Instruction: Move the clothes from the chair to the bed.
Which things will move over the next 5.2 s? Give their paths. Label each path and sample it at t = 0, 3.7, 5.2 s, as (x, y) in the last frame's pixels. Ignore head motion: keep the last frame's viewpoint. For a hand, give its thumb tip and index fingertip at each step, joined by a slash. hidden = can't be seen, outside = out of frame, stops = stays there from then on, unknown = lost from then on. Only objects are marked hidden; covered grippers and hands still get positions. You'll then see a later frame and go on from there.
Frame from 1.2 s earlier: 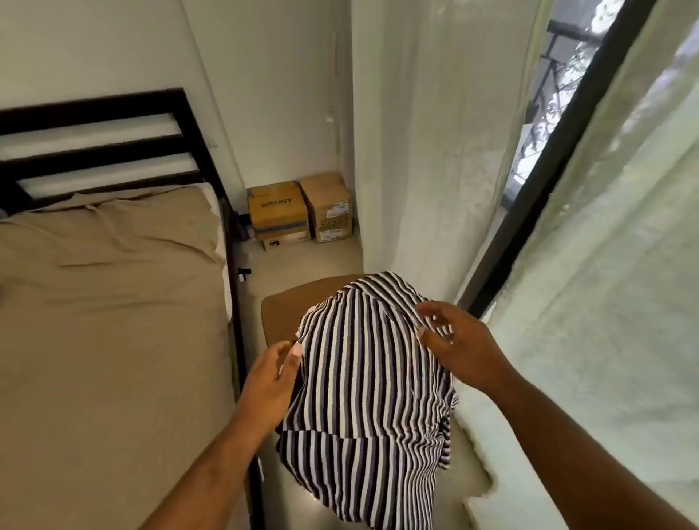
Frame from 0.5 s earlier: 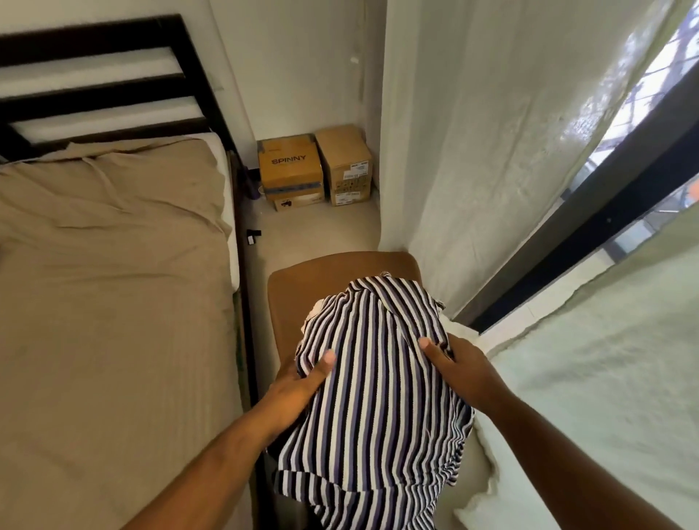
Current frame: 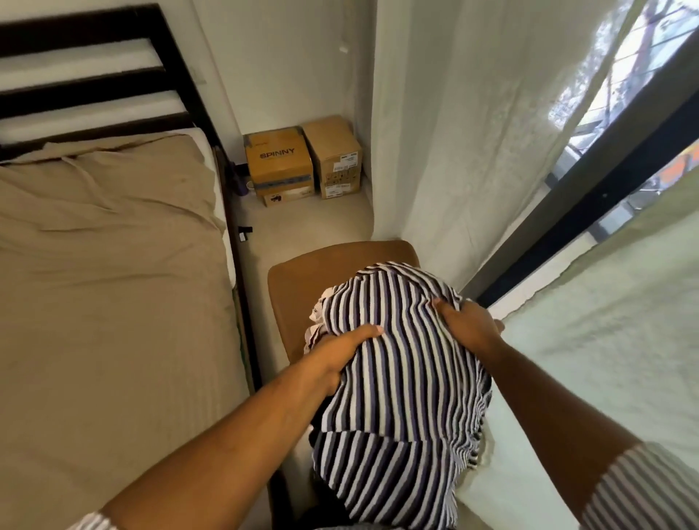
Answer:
pile of clothes: (395, 377) outside (67, 350)
black and white striped shirt: (399, 388) outside (94, 320)
left hand: (390, 322)/(359, 336) outside (157, 490)/(137, 465)
right hand: (436, 296)/(448, 308) outside (195, 441)/(177, 404)

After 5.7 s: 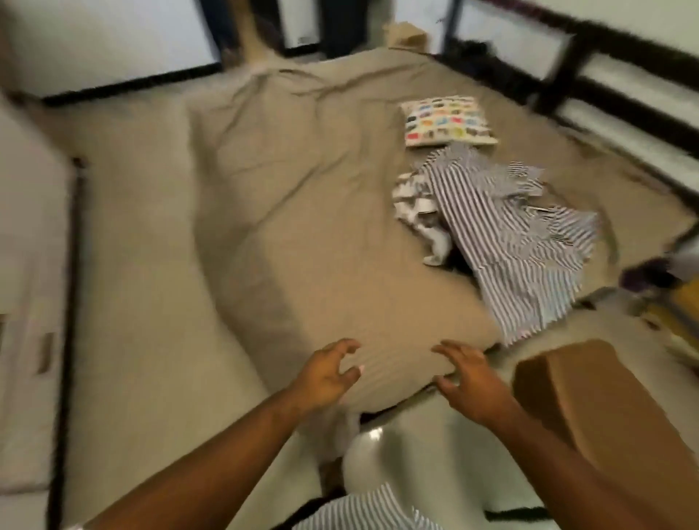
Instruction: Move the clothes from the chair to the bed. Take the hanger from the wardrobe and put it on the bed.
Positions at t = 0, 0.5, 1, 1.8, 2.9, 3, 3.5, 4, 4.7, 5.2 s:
left hand: (364, 371)/(358, 347) outside unknown
right hand: (432, 379)/(433, 353) (182, 522)/(147, 505) unknown

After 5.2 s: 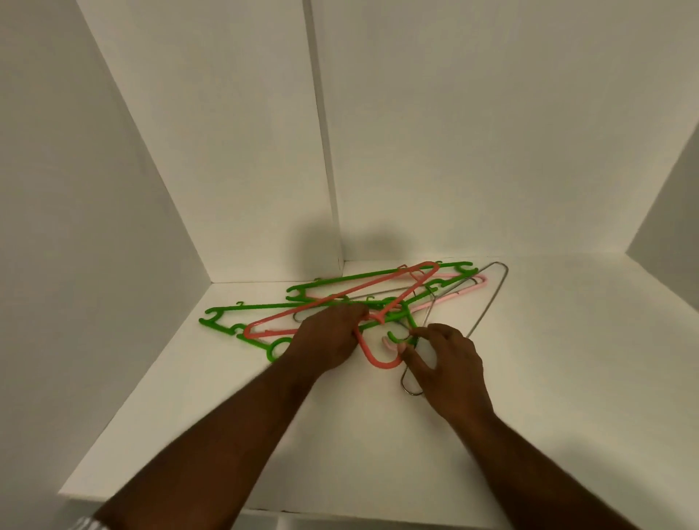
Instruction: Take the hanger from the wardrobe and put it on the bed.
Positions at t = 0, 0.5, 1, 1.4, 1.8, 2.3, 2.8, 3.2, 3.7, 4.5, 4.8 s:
bunch of colourful hangers: (360, 306) (342, 288) (335, 302) (336, 295) (383, 264) (663, 305) hidden hidden hidden hidden hidden
left hand: (360, 328)/(367, 309) (325, 268)/(324, 263) (310, 307)/(309, 295) (314, 303)/(309, 289) (331, 293)/(324, 284) outside unknown
right hand: (403, 341)/(412, 332) (381, 339)/(393, 288) (379, 320)/(377, 310) (382, 306)/(379, 302) (454, 278)/(452, 275) outside unknown

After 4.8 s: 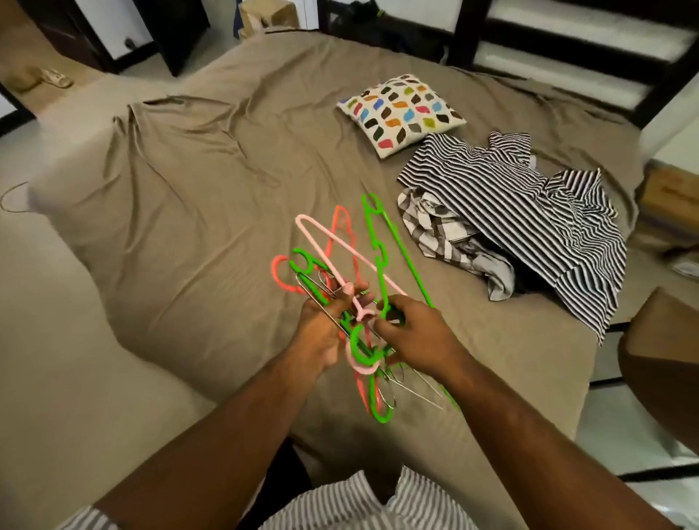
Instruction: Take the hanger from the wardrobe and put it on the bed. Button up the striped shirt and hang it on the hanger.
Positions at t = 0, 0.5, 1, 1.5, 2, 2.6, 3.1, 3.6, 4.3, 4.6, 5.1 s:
black and white striped shirt: (530, 213) (530, 213) (530, 213) (530, 213) (530, 213) (530, 213) (508, 200) (498, 194) (450, 273) (396, 314) (350, 301)
bunch of colourful hangers: (358, 301) (315, 241) (274, 227) (260, 215) stops
left hand: (360, 290)/(363, 289) (263, 198)/(271, 204) (224, 219)/(225, 227) (233, 263)/(230, 254) (278, 275)/(281, 262) (386, 302)/(395, 293) (423, 284)/(430, 273) (453, 270)/(452, 264) (413, 245)/(431, 248) (380, 225)/(402, 231) (293, 154)/(301, 157)
right hand: (373, 323)/(377, 318) (284, 234)/(287, 232) (264, 243)/(265, 229) (259, 231)/(251, 214) (345, 309)/(351, 295) (512, 307)/(525, 292) (536, 280)/(537, 267) (561, 237)/(551, 220) (407, 385)/(425, 360) (400, 315)/(449, 303) (429, 323)/(424, 318)

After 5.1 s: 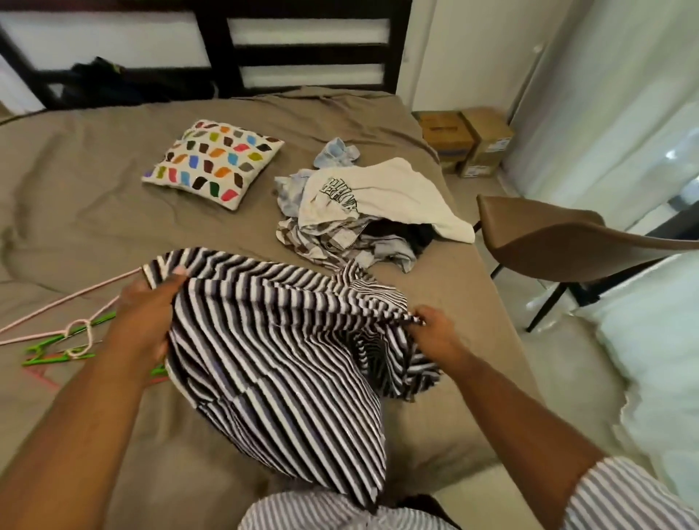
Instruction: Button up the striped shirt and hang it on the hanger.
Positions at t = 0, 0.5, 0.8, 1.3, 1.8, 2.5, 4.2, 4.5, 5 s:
black and white striped shirt: (300, 355) (361, 358) (347, 343) (370, 295) (367, 327) (358, 316) (377, 298) (385, 317) (384, 323)
left hand: (185, 267)/(194, 265) (364, 330)/(362, 306) (328, 282)/(335, 291) (266, 203)/(253, 227) (374, 264)/(368, 242) (260, 273)/(277, 267) (307, 178)/(299, 187) (343, 240)/(336, 234) (332, 394)/(316, 395)
right hand: (409, 329)/(406, 329) (365, 271)/(353, 280) (366, 339)/(367, 325) (441, 206)/(450, 217) (365, 250)/(354, 220) (436, 266)/(420, 277) (482, 187)/(482, 200) (448, 234)/(451, 233) (451, 374)/(464, 373)

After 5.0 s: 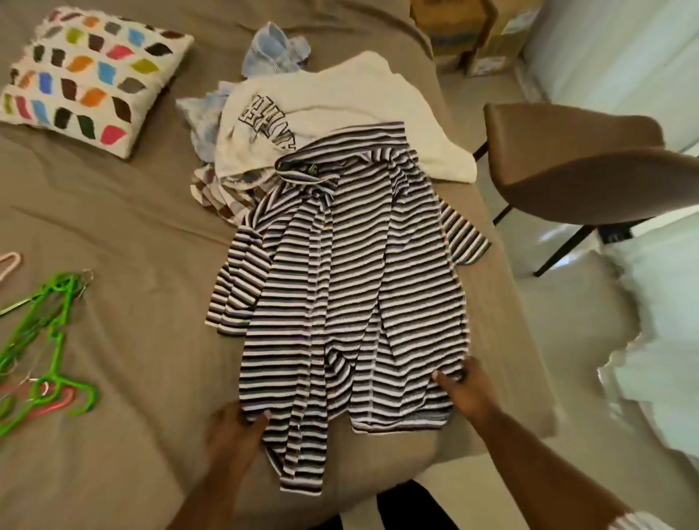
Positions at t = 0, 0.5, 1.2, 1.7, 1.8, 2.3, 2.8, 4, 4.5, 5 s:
black and white striped shirt: (355, 295) (348, 304) (343, 322) (323, 325) (321, 324) (321, 327) (310, 342) (317, 335) (312, 336) (310, 342)
left hand: (272, 417)/(254, 415) (259, 434)/(256, 460) (246, 347)/(245, 337) (231, 399)/(231, 391) (283, 434)/(277, 440) (300, 478)/(281, 478) (305, 487)/(309, 478) (349, 450)/(356, 460) (341, 485)/(335, 442) (323, 465)/(337, 451)
right hand: (432, 378)/(451, 370) (439, 377)/(444, 352) (400, 396)/(410, 380) (363, 463)/(353, 404) (366, 462)/(358, 414) (354, 449)/(362, 455) (377, 427)/(367, 424) (353, 438)/(364, 448) (375, 458)/(365, 436) (372, 462)/(370, 445)

